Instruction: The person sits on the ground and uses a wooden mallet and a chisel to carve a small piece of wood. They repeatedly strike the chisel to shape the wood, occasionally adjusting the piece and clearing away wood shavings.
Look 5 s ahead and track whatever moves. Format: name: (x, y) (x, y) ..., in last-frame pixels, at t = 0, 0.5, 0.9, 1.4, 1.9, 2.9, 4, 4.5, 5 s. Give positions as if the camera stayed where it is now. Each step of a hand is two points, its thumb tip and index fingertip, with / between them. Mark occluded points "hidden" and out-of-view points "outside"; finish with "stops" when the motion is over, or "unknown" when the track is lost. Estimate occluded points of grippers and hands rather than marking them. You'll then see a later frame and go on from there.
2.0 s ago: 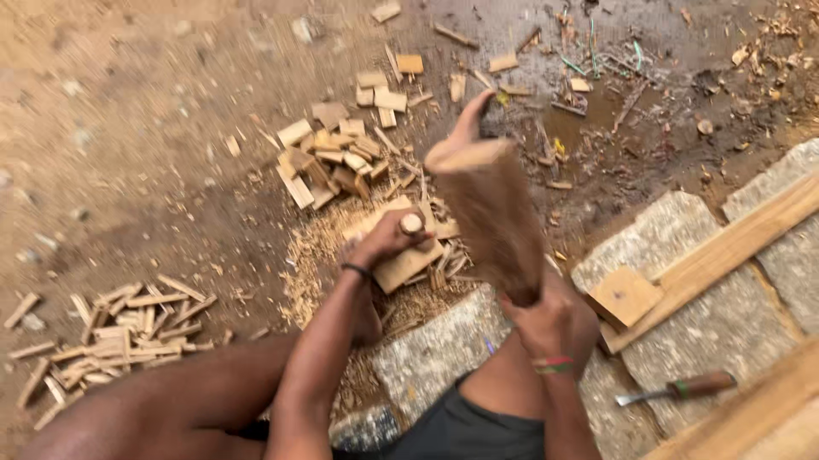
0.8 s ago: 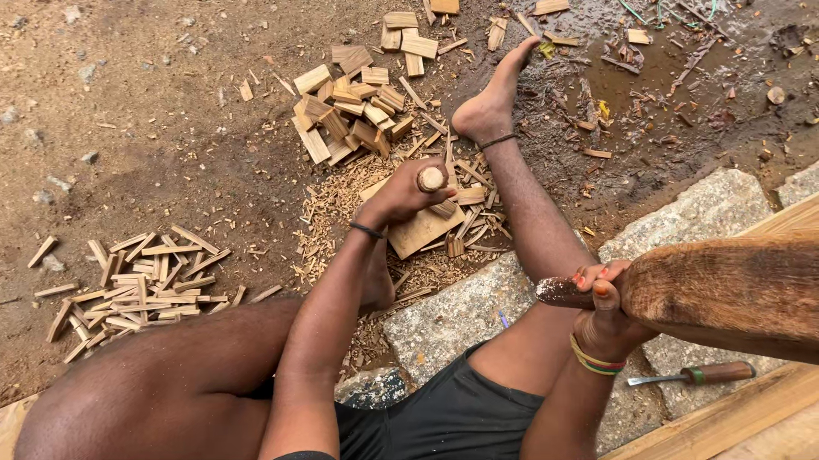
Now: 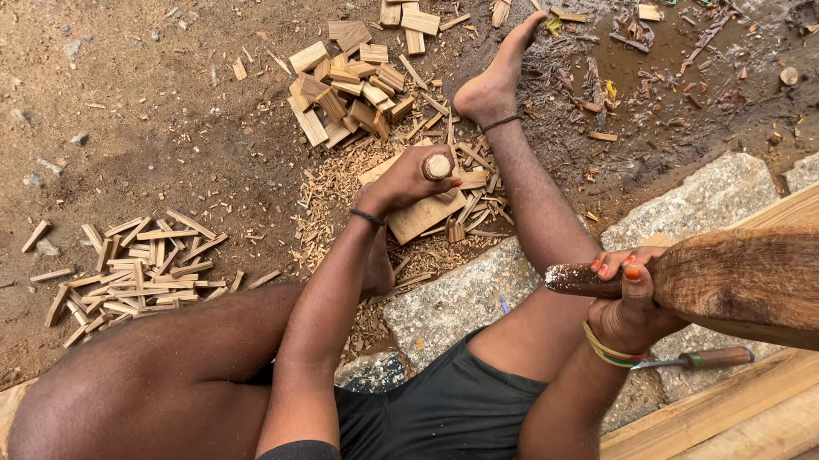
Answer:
wooden mallet: (710, 284) (713, 236) (485, 173) (602, 249) (566, 259) (576, 257) (593, 253) (727, 261) (477, 147)
wide chisel with round wooden handle: (436, 169) (440, 169) (429, 168) (416, 168) (435, 151) (441, 164) stops
left hand: (461, 185)/(444, 176) (464, 185)/(448, 174) (453, 199)/(447, 190) (444, 180)/(437, 171) (461, 167)/(451, 157) (464, 182)/(447, 173) (462, 176)/(445, 170) (462, 177)/(445, 169) (454, 177)/(454, 149)
right hand: (636, 259)/(662, 260) (750, 243)/(792, 230) (528, 236)/(549, 175) (570, 302)/(628, 266) (558, 321)/(616, 281) (563, 308)/(620, 273) (562, 302)/(633, 269) outside (502, 217)/(555, 155)

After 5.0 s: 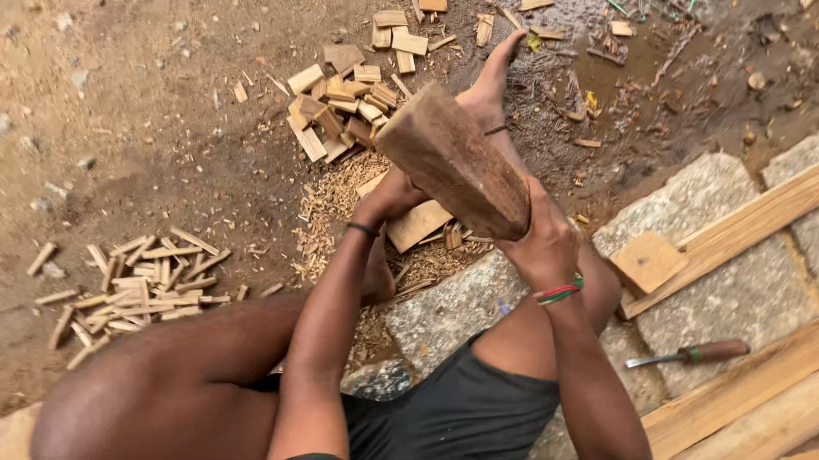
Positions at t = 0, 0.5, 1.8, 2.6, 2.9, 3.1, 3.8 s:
wooden mallet: (463, 169) (707, 219) (597, 263) (590, 263) (579, 260) (579, 262) (570, 260)
left hand: (444, 197)/(443, 172) (447, 197)/(432, 191) (447, 202)/(433, 195) (445, 199)/(429, 195) (444, 199)/(431, 192) (443, 199)/(432, 192) (433, 196)/(420, 188)
right hand: (491, 231)/(534, 171) (638, 194)/(655, 194) (561, 312)/(584, 299) (558, 313)/(584, 294) (550, 311)/(593, 274) (549, 311)/(590, 275) (547, 311)/(586, 277)

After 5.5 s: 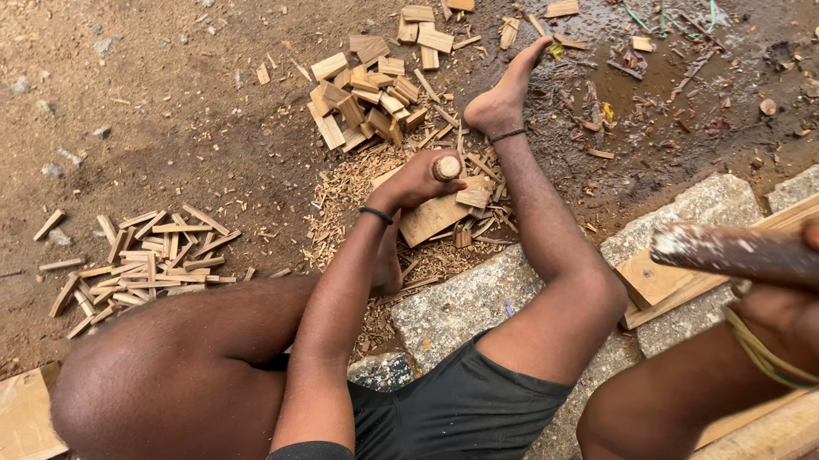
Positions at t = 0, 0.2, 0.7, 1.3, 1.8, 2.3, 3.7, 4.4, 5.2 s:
wooden mallet: hidden (647, 143) (579, 193) (647, 251) (611, 245) (616, 244) (720, 251) (482, 174) (638, 225)
left hand: (466, 188)/(454, 176) (463, 189)/(450, 178) (458, 194)/(449, 184) (469, 189)/(455, 182) (464, 191)/(452, 179) (462, 186)/(450, 178) (463, 187)/(449, 177) (453, 172)/(452, 163) (461, 185)/(448, 177)

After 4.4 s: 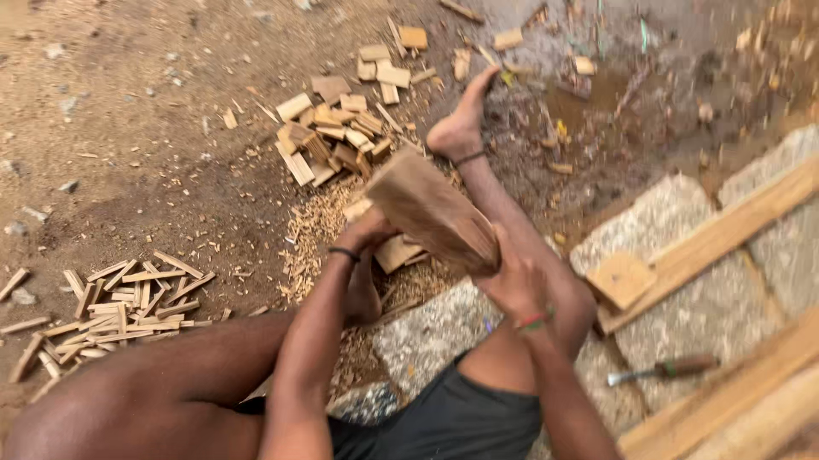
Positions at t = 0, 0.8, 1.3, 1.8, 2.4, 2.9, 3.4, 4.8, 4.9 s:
wooden mallet: (442, 217) (582, 251) (570, 250) (602, 243) (659, 278) (441, 207) (563, 252) (555, 245) (562, 240)
wide chisel with round wooden handle: (405, 216) (405, 217) (399, 215) (392, 206) (397, 210) (400, 199) (404, 188) (392, 202) (394, 203)
left hand: (417, 217)/(416, 210) (425, 229)/(412, 222) (420, 228)/(405, 220) (415, 222)/(401, 215) (419, 226)/(405, 219) (412, 235)/(405, 229) (427, 208)/(414, 198) (412, 216)/(398, 210) (413, 217)/(399, 211)
right hand: (475, 278)/(499, 227) (514, 304)/(538, 295) (504, 308)/(546, 285) (521, 301)/(558, 286) (668, 261)/(718, 251) (476, 260)/(492, 207) (512, 307)/(528, 297) (492, 298)/(511, 295) (492, 296)/(508, 298)

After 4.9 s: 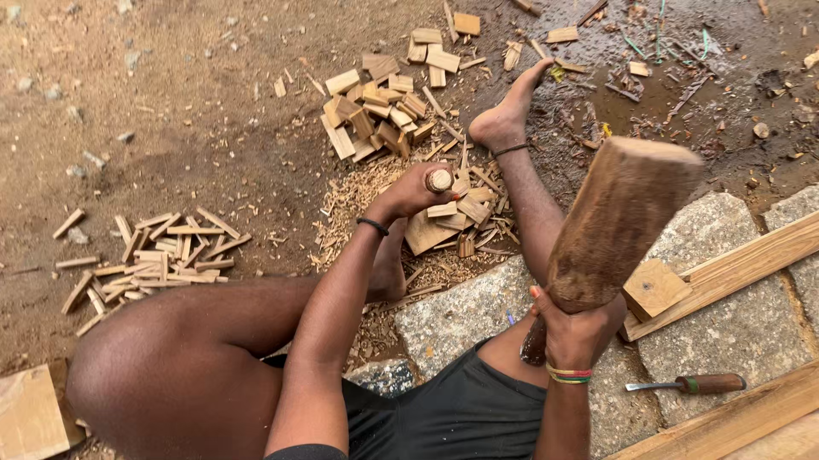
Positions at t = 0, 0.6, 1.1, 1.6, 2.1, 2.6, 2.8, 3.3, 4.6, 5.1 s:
wooden mallet: (612, 236) (742, 306) (721, 253) (484, 188) (486, 281) (474, 279) stops
wide chisel with round wooden handle: (439, 181) (435, 178) (437, 177) (429, 167) (420, 157) (423, 161) (407, 177) (86, 121) (268, 168) (265, 167)
small wood block: (450, 222) (450, 222) (450, 222) (450, 222) (450, 222) (450, 222) (450, 222) (450, 222) hidden (411, 145)
small pale wood block: (442, 210) (442, 210) (442, 210) (442, 210) (442, 210) (442, 210) (442, 210) (442, 210) (411, 161) (422, 145)
left hand: (457, 198)/(443, 190) (458, 195)/(443, 188) (459, 195)/(443, 188) (450, 201)/(450, 186) (446, 171)/(432, 160) (440, 169)/(432, 153) (412, 175)/(411, 164) (175, 128)/(169, 117) (283, 184)/(281, 159) (282, 181)/(278, 163)
right hand: (534, 287)/(551, 291) (744, 284)/(756, 294) (784, 243)/(790, 235) (512, 252)/(549, 208) (493, 326)/(519, 284) (488, 236)/(506, 210) (445, 216)/(458, 175) (445, 220)/(452, 188) (424, 195)/(432, 159) (429, 173)/(443, 138)

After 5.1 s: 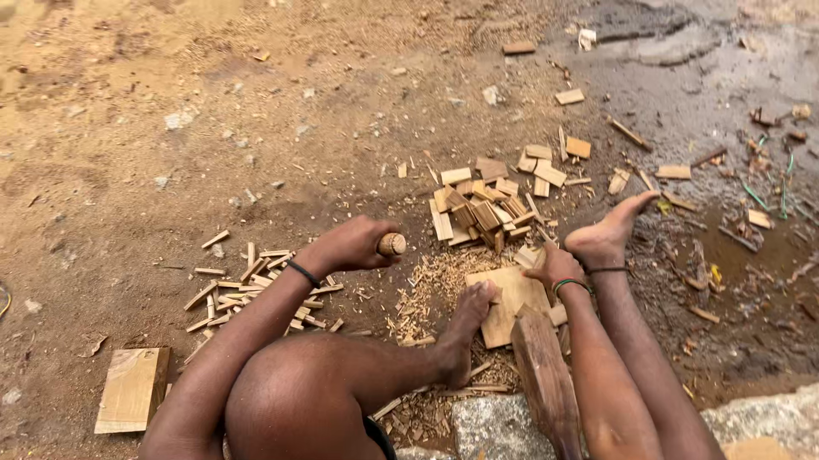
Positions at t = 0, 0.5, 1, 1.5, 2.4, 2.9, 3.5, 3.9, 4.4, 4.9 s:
wide chisel with round wooden handle: (388, 244) (376, 242) (341, 221) (341, 241) (335, 236) (340, 246) (351, 247) (283, 187) (334, 216) (314, 202)
small wood block: (568, 323) (568, 323) hidden hidden (564, 327) hidden hidden hidden (490, 202) (502, 183)
left hand: (400, 259)/(399, 242) (394, 257)/(393, 235) (466, 273)/(455, 259) (510, 294)/(472, 299) (354, 253)/(345, 233) (359, 265)/(351, 250) (368, 265)/(360, 247) (319, 194)/(302, 184) (353, 221)/(340, 207) (507, 285)/(486, 278)
right hand: (524, 273)/(544, 244) (709, 234)/(639, 241) (628, 268)/(590, 263) (564, 340)/(550, 303) (550, 328)/(569, 312) (534, 310)/(545, 305) (530, 313)/(540, 304) (528, 306)/(551, 299) (515, 223)/(536, 188) (578, 329)/(581, 321)

